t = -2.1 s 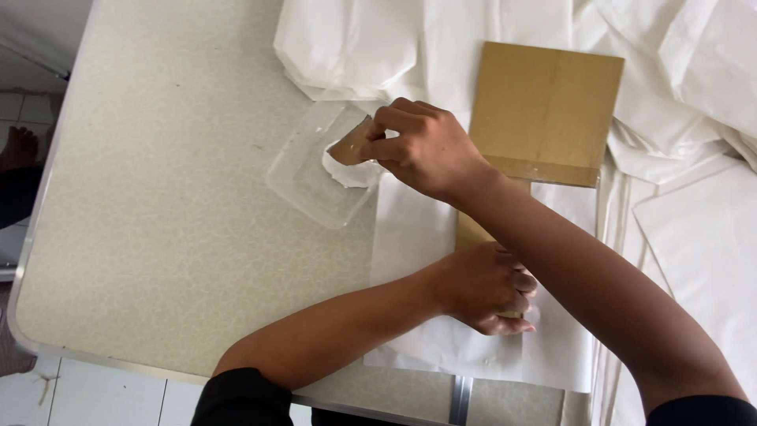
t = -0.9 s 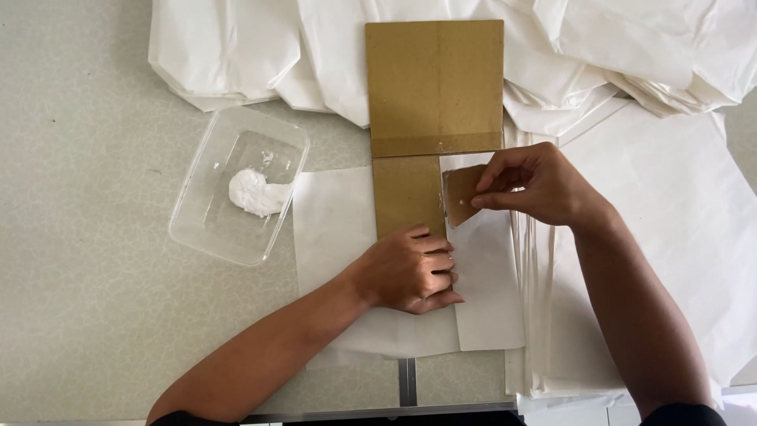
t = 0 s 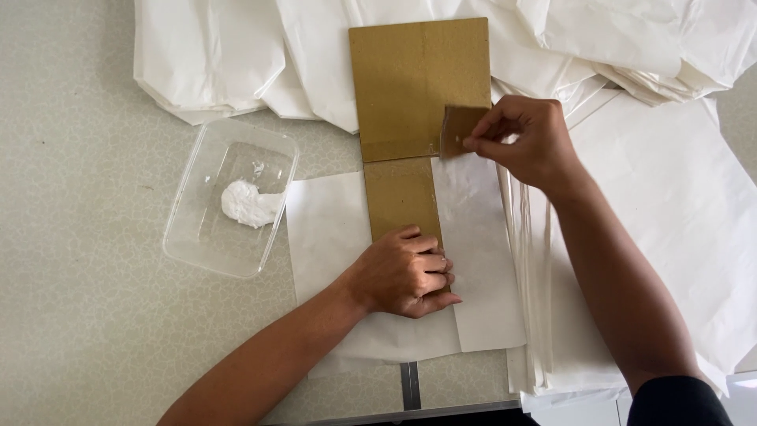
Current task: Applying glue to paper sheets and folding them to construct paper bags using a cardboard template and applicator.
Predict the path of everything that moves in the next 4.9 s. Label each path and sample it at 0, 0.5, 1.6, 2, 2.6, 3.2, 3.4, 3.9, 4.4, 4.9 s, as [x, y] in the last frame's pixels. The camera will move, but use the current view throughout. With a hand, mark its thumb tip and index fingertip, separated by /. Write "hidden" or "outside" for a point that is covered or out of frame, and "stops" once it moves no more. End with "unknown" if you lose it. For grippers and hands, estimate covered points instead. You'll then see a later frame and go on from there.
small brown cardboard glue applicator: [459, 130] [452, 153] [456, 215] [458, 200] [442, 145] [454, 188] [453, 189] [452, 191] [457, 182] [462, 169]
left hand: [458, 294]/[443, 285] [456, 295]/[445, 284] [456, 295]/[444, 284] [455, 295]/[443, 282] [457, 304]/[441, 283] [403, 201]/[410, 175] [401, 203]/[411, 175] [396, 211]/[430, 179] [400, 213]/[430, 182] [419, 207]/[418, 181]
right hand: [473, 145]/[478, 136] [462, 166]/[475, 158] [456, 234]/[481, 220] [459, 225]/[485, 205] [435, 169]/[466, 153] [452, 211]/[480, 197] [453, 212]/[480, 200] [447, 210]/[476, 202] [452, 200]/[482, 196] [462, 179]/[481, 179]

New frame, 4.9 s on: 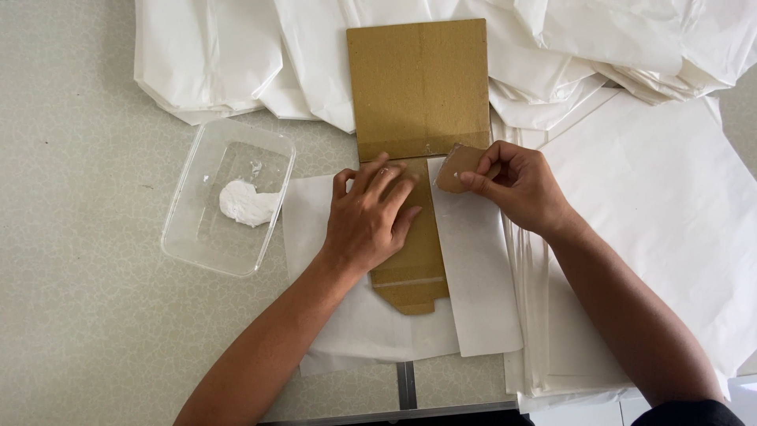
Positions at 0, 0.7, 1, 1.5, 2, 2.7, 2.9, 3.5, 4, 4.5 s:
small brown cardboard glue applicator: [460, 168] [467, 160] [465, 164] [471, 173] [466, 195] [461, 212] [462, 245] [462, 221] [466, 268] [464, 253]
left hand: [417, 206]/[416, 180] [427, 214]/[417, 206] [424, 208]/[420, 203] [422, 205]/[428, 197] stops
right hand: [460, 178]/[479, 178] [472, 176]/[491, 172] [469, 177]/[487, 176] [469, 183]/[479, 135] [453, 206]/[456, 171] [441, 240]/[473, 164] [449, 273]/[471, 195] [447, 253]/[477, 172] [457, 299]/[480, 218] [454, 284]/[474, 199]

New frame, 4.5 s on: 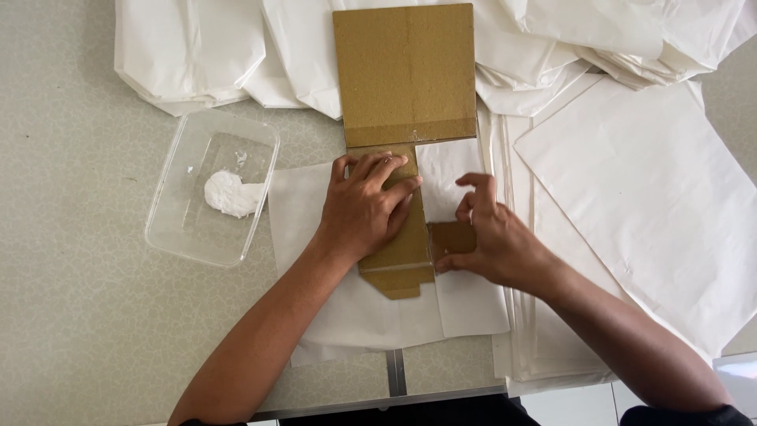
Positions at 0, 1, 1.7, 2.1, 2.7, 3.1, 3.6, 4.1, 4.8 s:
small brown cardboard glue applicator: [451, 240] [451, 296] [462, 235] [409, 144] [213, 156] [208, 175] [326, 160] [459, 237] [452, 227]
left hand: [408, 193]/[413, 187] [406, 194]/[414, 187] [406, 193]/[413, 188] [407, 194]/[412, 183] [387, 191]/[385, 204] [393, 193]/[389, 213] [406, 193]/[406, 184] stops
right hand: [441, 272]/[460, 186] [448, 325]/[453, 236] [443, 266]/[460, 205] [415, 149]/[413, 146] [218, 166]/[248, 174] [213, 180]/[219, 194] [332, 158]/[331, 144] [458, 225]/[462, 223] [454, 215]/[463, 215]

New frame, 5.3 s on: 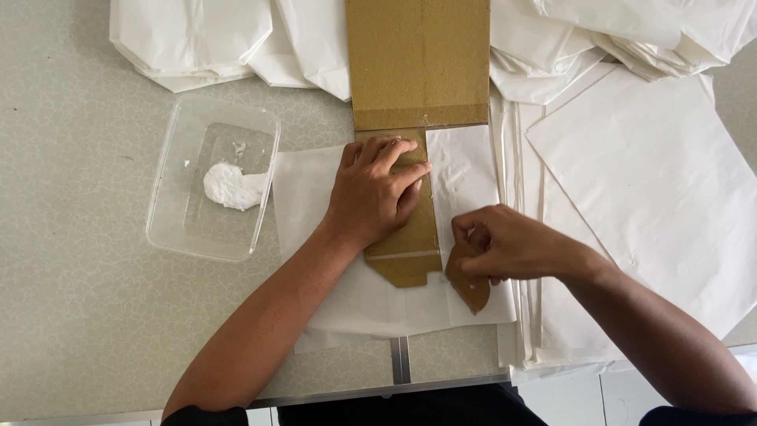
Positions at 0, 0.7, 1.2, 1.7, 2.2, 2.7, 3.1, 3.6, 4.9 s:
small brown cardboard glue applicator: [468, 277] [458, 245] [466, 312] [464, 276] [463, 273] [471, 276] [478, 335] [462, 258] [455, 201]
right hand: [465, 269]/[465, 263] [464, 265]/[481, 274] [474, 338]/[493, 335] [467, 300]/[477, 307] [465, 293]/[475, 299] [466, 265]/[477, 259] [467, 323]/[481, 316] [453, 245]/[474, 241] [456, 188]/[464, 183]

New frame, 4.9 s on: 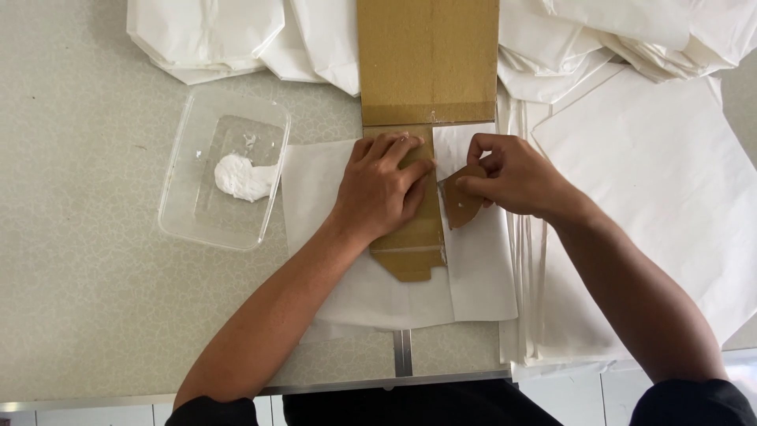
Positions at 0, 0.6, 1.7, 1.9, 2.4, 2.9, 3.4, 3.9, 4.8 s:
small brown cardboard glue applicator: [461, 196] [456, 147] [466, 97] [395, 83] [254, 129] stops
left hand: [423, 174]/[427, 172] [426, 177]/[417, 161] [427, 175]/[414, 158] [420, 163]/[412, 170] [400, 165]/[390, 187] [407, 154]/[416, 126] [359, 137]/[348, 109] [352, 155]/[335, 130] [372, 154]/[349, 141]
right hand: [463, 184]/[471, 179] [458, 132]/[465, 128] [471, 76]/[491, 75] [412, 76]/[416, 75] [279, 109]/[266, 140] [415, 96]/[417, 86] [496, 99]/[495, 96] [467, 94]/[479, 103] [476, 138]/[473, 123]

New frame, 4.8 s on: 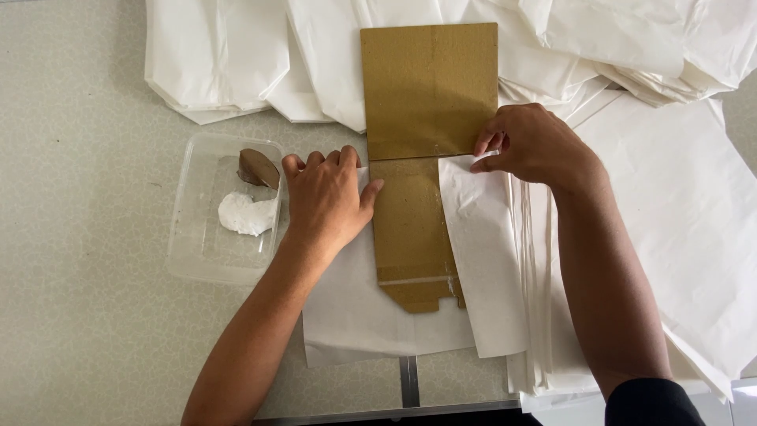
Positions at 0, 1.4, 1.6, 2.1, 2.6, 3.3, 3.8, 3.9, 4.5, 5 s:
left hand: [374, 186]/[352, 173] [475, 271]/[435, 277] [475, 273]/[451, 254] [467, 257]/[448, 232] [474, 259]/[458, 238] [404, 207]/[395, 174] [403, 207]/[398, 169] [403, 208]/[397, 168] [359, 191]/[333, 174] [323, 191]/[323, 167]
right hand: [476, 168]/[473, 153] [471, 184]/[472, 150] [470, 183]/[472, 149] [469, 170]/[469, 145] [471, 157]/[466, 149] [459, 163]/[465, 156] stops

